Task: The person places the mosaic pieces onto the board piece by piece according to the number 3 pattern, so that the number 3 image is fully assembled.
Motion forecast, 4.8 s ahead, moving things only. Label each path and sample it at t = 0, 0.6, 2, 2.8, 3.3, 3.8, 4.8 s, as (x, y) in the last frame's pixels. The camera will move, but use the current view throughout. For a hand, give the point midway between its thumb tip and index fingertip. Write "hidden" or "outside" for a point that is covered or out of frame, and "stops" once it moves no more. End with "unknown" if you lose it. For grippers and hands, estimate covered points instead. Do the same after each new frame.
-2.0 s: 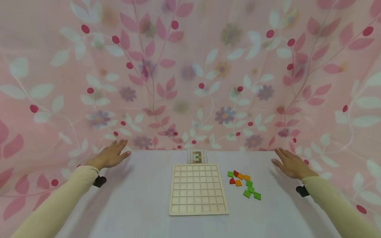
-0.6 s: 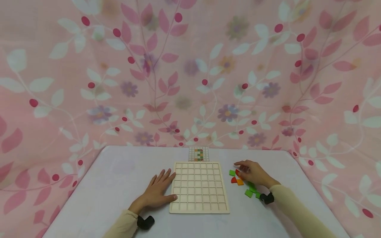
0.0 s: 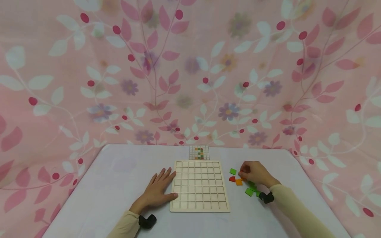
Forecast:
red quarter-circle mosaic piece: (241, 173) (242, 174) (238, 169) (217, 166) (209, 168) (205, 171) (203, 170)
right hand: (239, 175) (241, 174) (236, 172) (215, 168) (207, 170) (203, 172) (202, 173)

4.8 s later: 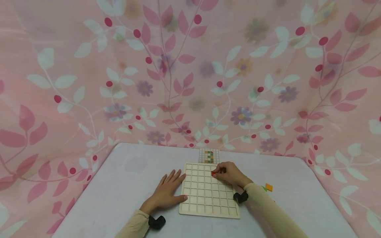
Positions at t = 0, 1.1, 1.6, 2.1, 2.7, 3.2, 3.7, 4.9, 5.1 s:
green square mosaic piece: (243, 177) (243, 177) (243, 177) (243, 177) (243, 177) (243, 177) (243, 177) (222, 170) (217, 170)
right hand: (213, 177) (213, 174) (228, 170) (244, 176) (245, 178) (244, 180) (244, 180) (223, 171) (218, 172)

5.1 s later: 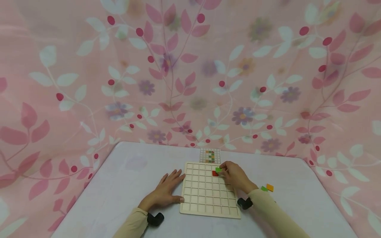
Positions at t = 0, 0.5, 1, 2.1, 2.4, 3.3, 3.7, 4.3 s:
green square mosaic piece: (218, 170) (212, 172) (208, 173) stops
right hand: (219, 172) (214, 172) (209, 175) (207, 174) (207, 174) (208, 173) (210, 170) (234, 175)

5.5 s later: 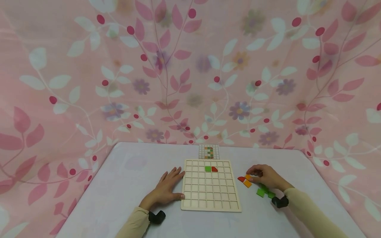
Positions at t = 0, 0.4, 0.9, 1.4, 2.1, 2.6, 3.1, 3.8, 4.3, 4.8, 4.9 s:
orange square mosaic piece: (248, 177) (247, 177) (247, 177) (247, 177) (238, 170) (226, 166) (217, 164) (207, 166) (202, 167) stops
right hand: (248, 178) (248, 178) (249, 179) (249, 179) (240, 172) (228, 167) (218, 166) (207, 167) (203, 168) stops

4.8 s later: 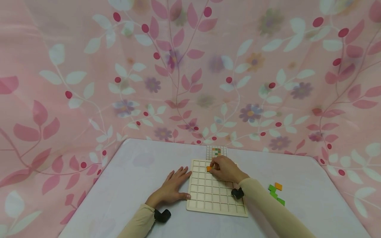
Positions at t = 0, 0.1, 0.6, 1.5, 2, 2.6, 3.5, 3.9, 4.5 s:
right hand: (209, 170) (208, 171) (209, 171) (208, 171) (208, 171) (208, 171) (241, 173) (260, 179) (275, 187)

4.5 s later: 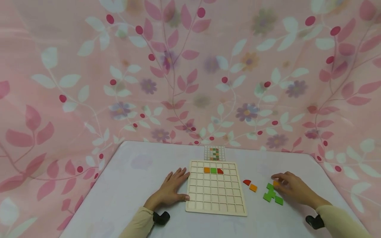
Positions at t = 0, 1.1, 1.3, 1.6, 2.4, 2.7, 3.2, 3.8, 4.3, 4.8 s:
green square mosaic piece: (270, 186) (267, 187) (267, 187) (267, 187) (262, 184) (255, 181) (242, 177) (230, 175) (221, 177) (220, 177)
right hand: (273, 185) (266, 189) (267, 190) (268, 190) (264, 186) (258, 183) (245, 179) (231, 177) (223, 178) (221, 179)

